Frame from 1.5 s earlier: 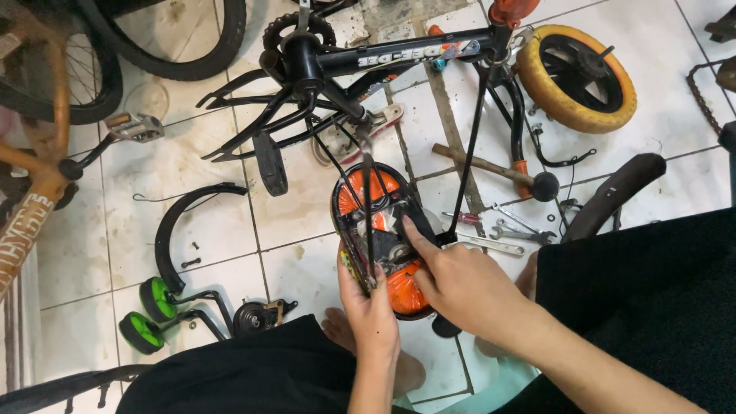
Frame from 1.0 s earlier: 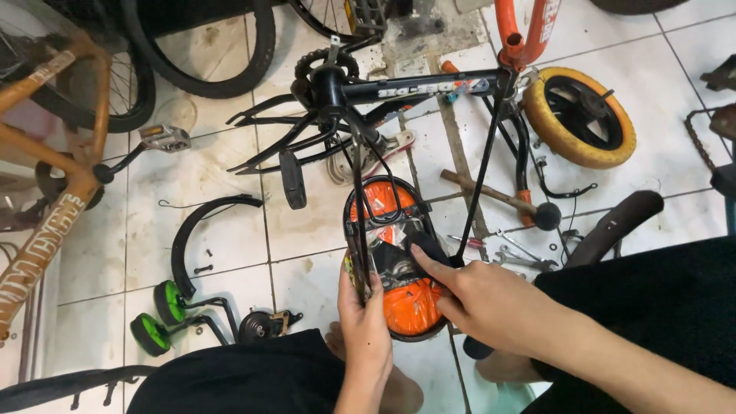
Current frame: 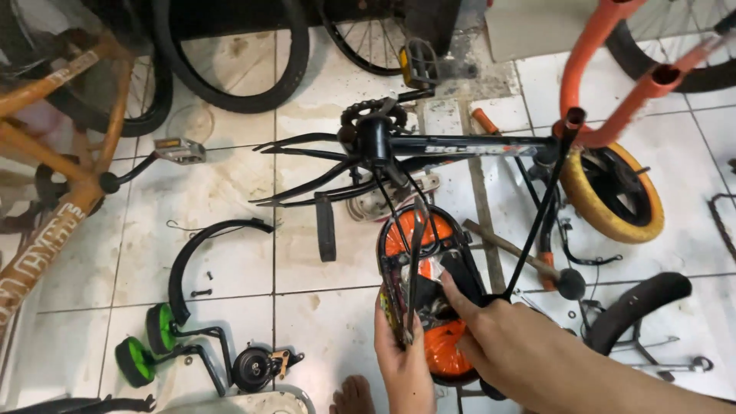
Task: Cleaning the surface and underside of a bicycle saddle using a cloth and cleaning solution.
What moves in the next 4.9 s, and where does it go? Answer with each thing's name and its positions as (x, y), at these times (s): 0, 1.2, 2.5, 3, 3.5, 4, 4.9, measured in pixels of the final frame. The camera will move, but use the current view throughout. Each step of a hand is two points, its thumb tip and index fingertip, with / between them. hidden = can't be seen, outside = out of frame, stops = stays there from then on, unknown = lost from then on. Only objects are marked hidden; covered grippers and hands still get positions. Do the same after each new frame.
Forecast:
orange padded bicycle seat with black rack: (434, 292) (440, 271) (453, 193) (456, 190) (463, 188) (450, 178) (439, 189)
dark cleaning cloth: (459, 276) (463, 255) (462, 202) (455, 198) (461, 197) (459, 182) (465, 186)
left hand: (414, 324)/(395, 285) (416, 291)/(405, 264) (436, 218)/(423, 189) (427, 214)/(417, 189) (429, 212)/(420, 192) (430, 198)/(419, 176) (424, 202)/(413, 180)
right hand: (471, 341)/(455, 281) (477, 319)/(489, 304) (462, 251)/(454, 198) (464, 246)/(448, 194) (471, 246)/(457, 198) (471, 232)/(456, 181) (471, 223)/(454, 187)

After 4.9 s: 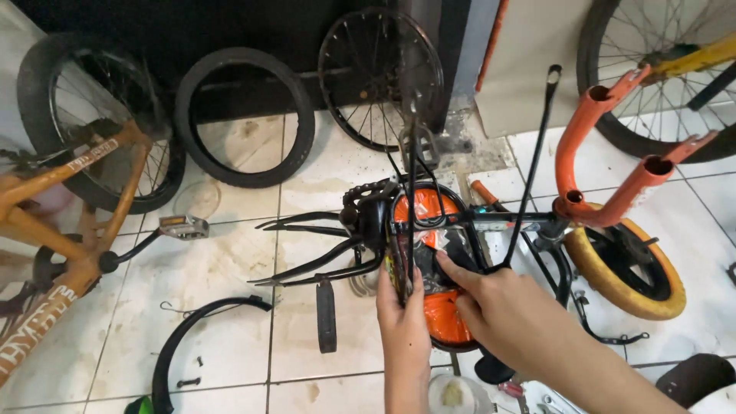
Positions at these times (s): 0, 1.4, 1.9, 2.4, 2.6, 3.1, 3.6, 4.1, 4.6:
orange padded bicycle seat with black rack: (432, 262) (419, 260) (426, 269) (434, 319) (439, 370) outside (368, 358) (361, 359) (364, 377)
dark cleaning cloth: (460, 260) (414, 263) (473, 367) (516, 395) outside outside outside (375, 383) (371, 393)
left hand: (417, 277)/(404, 252) (398, 270)/(385, 248) (408, 275)/(397, 254) (415, 322)/(408, 299) (421, 376)/(408, 346) outside/(393, 401) (335, 389)/(345, 352) (349, 387)/(331, 354) (354, 403)/(338, 369)
right hand: (470, 302)/(449, 261) (411, 309)/(413, 286) (441, 322)/(417, 282) (456, 358)/(429, 313) (474, 402)/(441, 349) outside outside/(378, 383) outside/(366, 371) outside/(366, 387)

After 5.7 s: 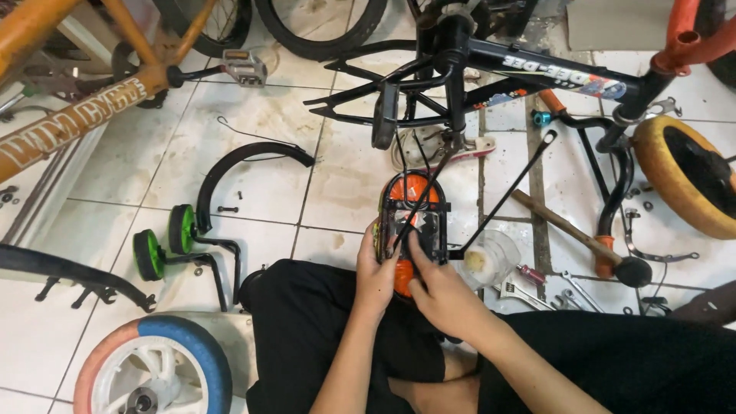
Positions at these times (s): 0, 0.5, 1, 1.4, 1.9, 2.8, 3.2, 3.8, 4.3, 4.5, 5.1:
orange padded bicycle seat with black rack: (413, 233) (407, 228) (412, 223) (412, 219) (413, 216) (424, 218) (423, 216) (415, 216) stops
dark cleaning cloth: (415, 241) (408, 229) (437, 199) (436, 200) (441, 209) (444, 214) (452, 209) (437, 201) (434, 204) (431, 205) (429, 199)
left hand: (400, 242)/(386, 216) (397, 237)/(383, 214) (401, 239)/(385, 210) (404, 236)/(387, 212) (415, 246)/(391, 220) (422, 250)/(400, 222) (423, 245)/(401, 221) (413, 244)/(391, 219) (415, 242)/(391, 216) stops
right hand: (417, 284)/(411, 235) (416, 262)/(403, 227) (433, 228)/(430, 195) (439, 213)/(434, 191) (433, 215)/(433, 195) (433, 227)/(435, 215) (441, 215)/(445, 202) (428, 224)/(426, 199) (428, 227)/(426, 205) (429, 222)/(427, 201) (430, 226)/(424, 195)

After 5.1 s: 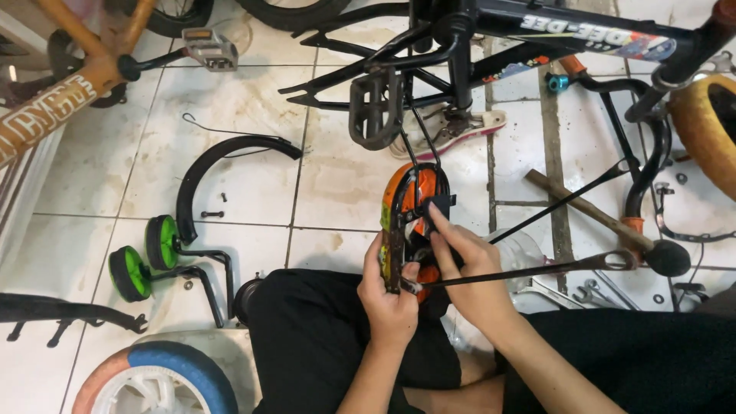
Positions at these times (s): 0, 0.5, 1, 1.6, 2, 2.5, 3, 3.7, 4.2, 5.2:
orange padded bicycle seat with black rack: (413, 231) (427, 230) (438, 226) (443, 229) (447, 233) (446, 235) (432, 230) (446, 239) (452, 242) (438, 238)
dark cleaning cloth: (436, 212) (461, 208) (452, 220) (462, 224) (491, 212) (491, 212) (470, 230) (501, 197) (502, 201) (458, 236)
left hand: (415, 262)/(385, 233) (424, 264)/(396, 234) (435, 263)/(406, 234) (439, 265)/(412, 233) (445, 269)/(414, 235) (443, 274)/(413, 241) (430, 270)/(396, 240) (446, 281)/(410, 249) (432, 280)/(420, 255) (426, 273)/(404, 251)
right hand: (437, 245)/(429, 207) (462, 246)/(452, 208) (450, 262)/(442, 223) (459, 264)/(452, 227) (479, 245)/(483, 215) (491, 239)/(490, 214) (472, 245)/(462, 229) (492, 245)/(493, 195) (504, 243)/(512, 195) (468, 274)/(451, 244)

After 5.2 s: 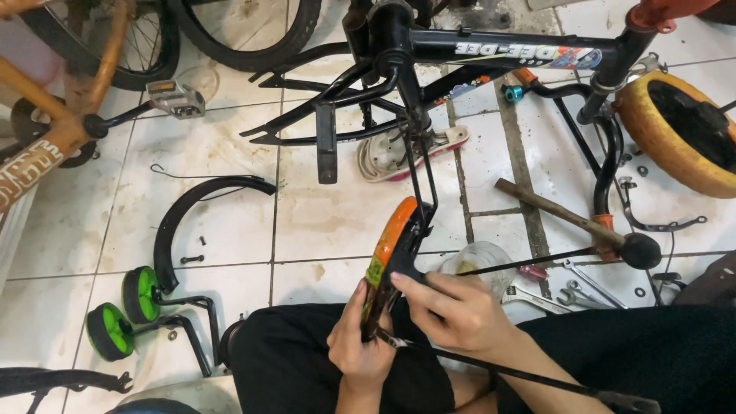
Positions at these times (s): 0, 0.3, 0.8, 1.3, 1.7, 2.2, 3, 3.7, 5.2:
dark cleaning cloth: (404, 265) (395, 272) (415, 235) (430, 234) (422, 231) (426, 235) (441, 220) (408, 255) (425, 300)
left hand: (384, 302)/(358, 284) (385, 303)/(361, 282) (387, 296)/(365, 279) (385, 298)/(363, 278) (384, 297)/(360, 276) (381, 296)/(355, 272) (397, 298)/(366, 274) (365, 288)/(340, 261) (376, 287)/(351, 266)
right hand: (419, 300)/(396, 274) (418, 306)/(386, 283) (424, 279)/(405, 241) (439, 265)/(423, 224) (426, 280)/(415, 232) (424, 288)/(420, 234) (428, 280)/(427, 217) (411, 319)/(405, 250) (433, 350)/(423, 289)

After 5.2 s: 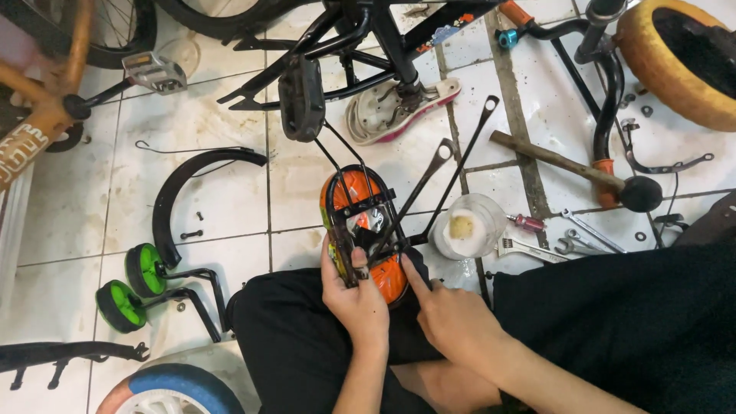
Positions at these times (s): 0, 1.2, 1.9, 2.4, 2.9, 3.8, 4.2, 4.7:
orange padded bicycle seat with black rack: (363, 233) (355, 233) (350, 235) (366, 230) (381, 223) (382, 251) (386, 256) (388, 267)
dark cleaning cloth: (415, 263) (402, 275) (403, 248) (404, 267) (421, 257) (429, 264) (435, 243) (408, 261)
left hand: (359, 253)/(334, 234) (323, 249)/(341, 243) (321, 250)/(336, 239) (352, 246)/(319, 224) (356, 214)/(367, 236) (343, 277)/(358, 250) (366, 271)/(371, 256) (386, 282)/(378, 253)
right hand: (425, 311)/(412, 252) (422, 332)/(389, 279) (420, 297)/(392, 244) (416, 309)/(389, 263) (430, 290)/(414, 253) (434, 283)/(416, 255) (436, 274)/(423, 244) (422, 308)/(396, 254)

